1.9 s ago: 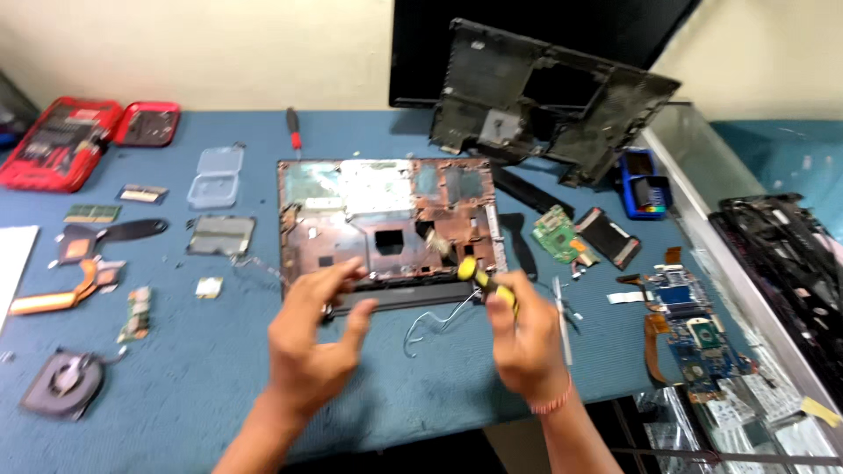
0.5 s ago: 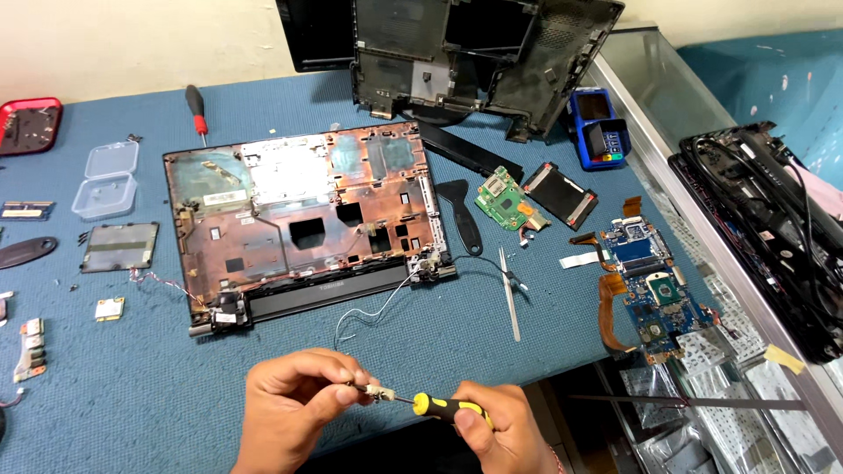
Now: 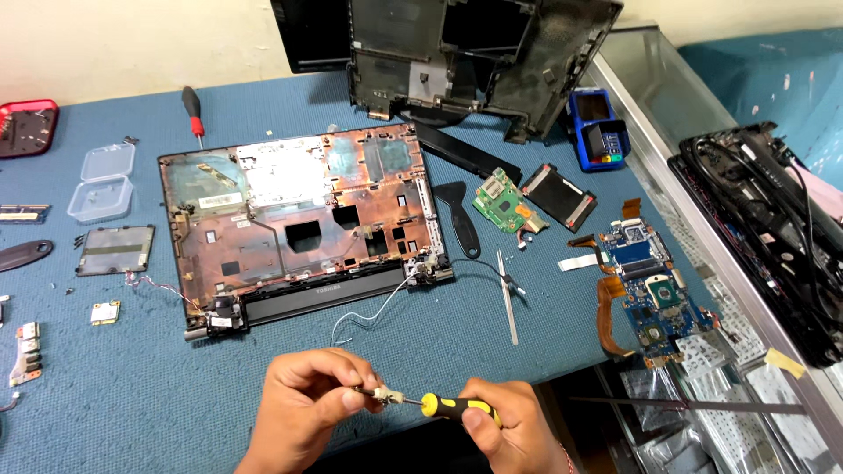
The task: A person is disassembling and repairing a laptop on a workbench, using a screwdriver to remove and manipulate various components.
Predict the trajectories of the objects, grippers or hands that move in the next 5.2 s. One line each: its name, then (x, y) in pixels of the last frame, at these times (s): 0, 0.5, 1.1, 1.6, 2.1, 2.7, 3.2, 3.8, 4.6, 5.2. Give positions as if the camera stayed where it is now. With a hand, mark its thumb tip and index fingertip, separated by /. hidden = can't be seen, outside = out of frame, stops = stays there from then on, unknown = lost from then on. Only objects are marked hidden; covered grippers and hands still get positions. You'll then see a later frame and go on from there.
yellow and black screwdriver: (449, 407) (467, 390) (530, 233) (510, 231) (496, 230) (482, 233) (477, 256) (468, 270) stops
left hand: (361, 395)/(356, 386) (380, 408)/(382, 350) (425, 282)/(427, 263) (422, 275)/(423, 273) (404, 182)/(373, 111) (408, 140)/(385, 103) stops
right hand: (468, 410)/(476, 428) (486, 401)/(480, 384) (530, 253)/(509, 272) (493, 230)/(498, 220) (484, 222)/(491, 219) (470, 230)/(477, 227) (461, 254)/(471, 249) (454, 277)/(459, 265) (473, 286)/(502, 293) (472, 284)/(501, 294)

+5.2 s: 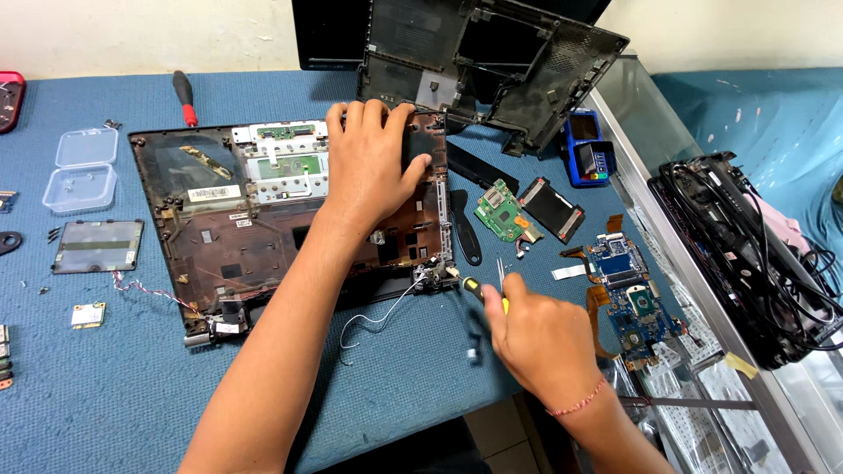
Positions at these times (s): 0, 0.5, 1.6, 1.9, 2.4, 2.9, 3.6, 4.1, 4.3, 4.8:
left hand: (426, 156)/(406, 108) (427, 156)/(406, 108) (426, 159)/(405, 110) (426, 159)/(406, 110) (426, 159)/(406, 109) (427, 161)/(407, 109) (439, 188)/(411, 107) (433, 198)/(411, 110) (443, 230)/(424, 117) (453, 207)/(406, 127)
right hand: (487, 297)/(513, 307) (488, 301)/(512, 300) (492, 289)/(516, 297) (492, 292)/(517, 303) (493, 301)/(509, 288) (494, 297)/(500, 294) (496, 304)/(511, 294) (494, 302)/(515, 300) (494, 298)/(510, 296) (497, 298)/(502, 285)

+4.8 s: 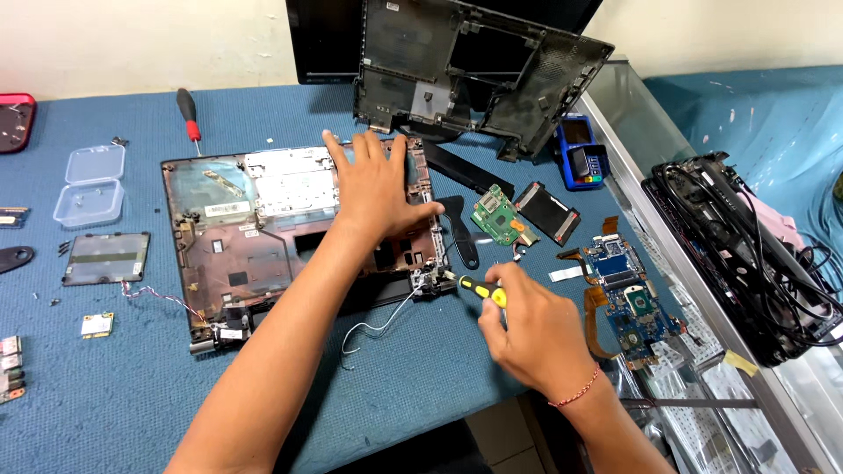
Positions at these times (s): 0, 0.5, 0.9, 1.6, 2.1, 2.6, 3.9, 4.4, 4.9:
yellow and black screwdriver: (481, 288) (485, 273) (481, 264) (482, 260) (489, 257) (502, 255) (485, 253) (474, 255) (516, 213)
left hand: (447, 210)/(399, 134) (449, 254)/(453, 226) (432, 288)/(433, 270) (417, 303)/(431, 273) (416, 313)/(430, 284) (420, 309)/(431, 284) (422, 315)/(433, 284) stops
right hand: (489, 296)/(494, 283) (487, 271)/(507, 281) (478, 265)/(483, 253) (480, 267)/(482, 245) (490, 261)/(493, 246) (507, 255)/(513, 241) (485, 254)/(489, 240) (475, 258)/(478, 244) (491, 235)/(491, 221)

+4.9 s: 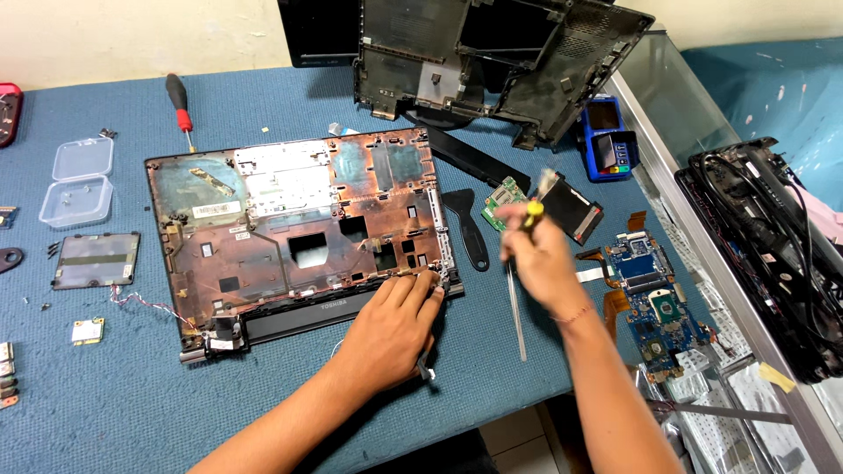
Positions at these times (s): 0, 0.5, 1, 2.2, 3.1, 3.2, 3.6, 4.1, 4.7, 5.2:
yellow and black screwdriver: (532, 215) (475, 233) (459, 229) (489, 227) (506, 281) (500, 284) (508, 283) (501, 318) (502, 327) (495, 346)
left hand: (426, 327)/(439, 292) (432, 332)/(440, 289) (432, 333)/(441, 291) (435, 326)/(439, 300) (445, 333)/(434, 318) (445, 333)/(434, 317) (418, 302)/(413, 272) (417, 314)/(414, 299) (430, 321)/(423, 302) (414, 320)/(411, 315)
right hand: (504, 239)/(504, 223) (446, 267)/(465, 247) (446, 272)/(453, 246) (462, 261)/(470, 236) (503, 287)/(501, 275) (498, 286)/(498, 279) (511, 291)/(504, 282) (505, 323)/(498, 318) (508, 330)/(496, 325) (493, 354)/(498, 332)

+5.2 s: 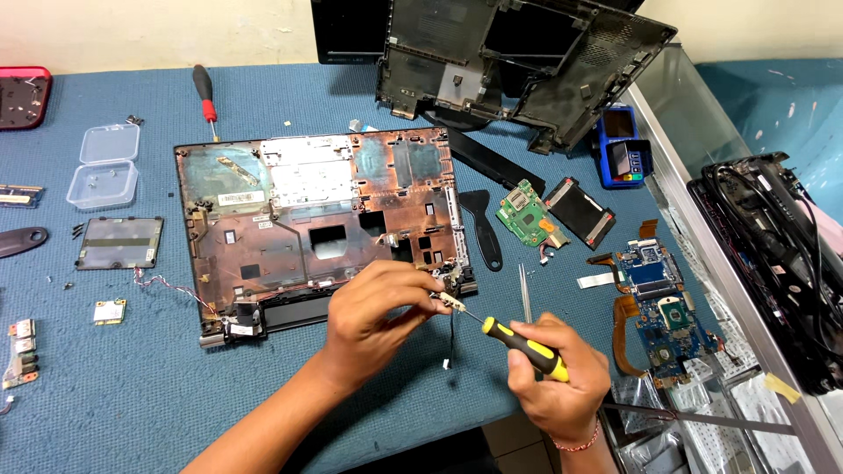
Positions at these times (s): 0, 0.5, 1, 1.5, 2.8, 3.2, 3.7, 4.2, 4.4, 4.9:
yellow and black screwdriver: (515, 341) (516, 337) (531, 338) (512, 349) (558, 277) (521, 265) (499, 266) (498, 269) (492, 276) (496, 280)
left hand: (441, 311)/(438, 306) (441, 310)/(445, 301) (431, 293)/(434, 281) (418, 312)/(415, 299) (477, 347)/(461, 260) (472, 345)/(455, 275) (474, 347)/(454, 272) (452, 261)/(449, 214) (451, 201)/(432, 125) (475, 159)/(438, 121)
right hand: (513, 349)/(518, 328) (518, 345)/(515, 328) (539, 344)/(531, 331) (519, 357)/(512, 342) (562, 275)/(560, 264) (511, 260)/(520, 253) (484, 266)/(497, 254) (495, 276)/(503, 263) (498, 290)/(501, 277) (505, 301)/(516, 288)

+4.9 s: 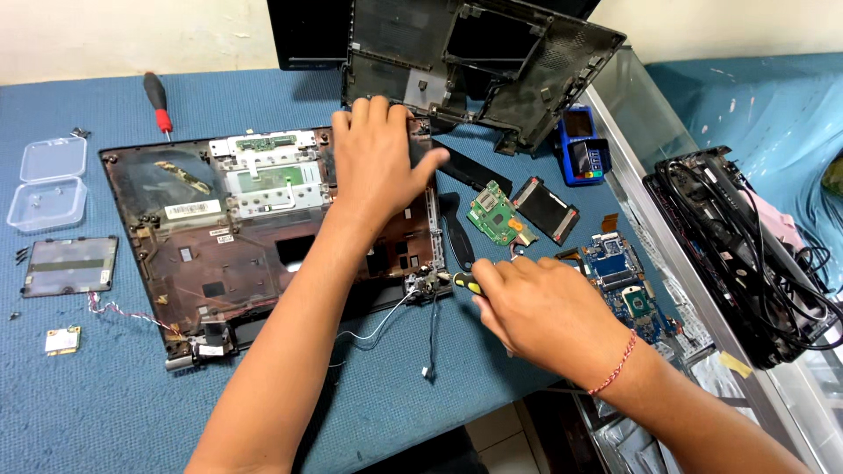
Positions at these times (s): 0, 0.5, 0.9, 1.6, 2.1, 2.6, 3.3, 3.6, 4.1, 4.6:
left hand: (443, 165)/(405, 128) (462, 263)/(438, 233) (444, 280)/(440, 270) (436, 268)/(438, 261) (425, 272)/(443, 270) (407, 296)/(444, 269) stops
right hand: (479, 303)/(489, 290) (480, 308)/(496, 296) (477, 305)/(489, 292) (473, 286)/(489, 269) (480, 281)/(498, 270) (473, 282)/(489, 269) (483, 291)/(496, 275) (475, 296)/(496, 280) (482, 269)/(503, 267) (479, 282)/(495, 273)

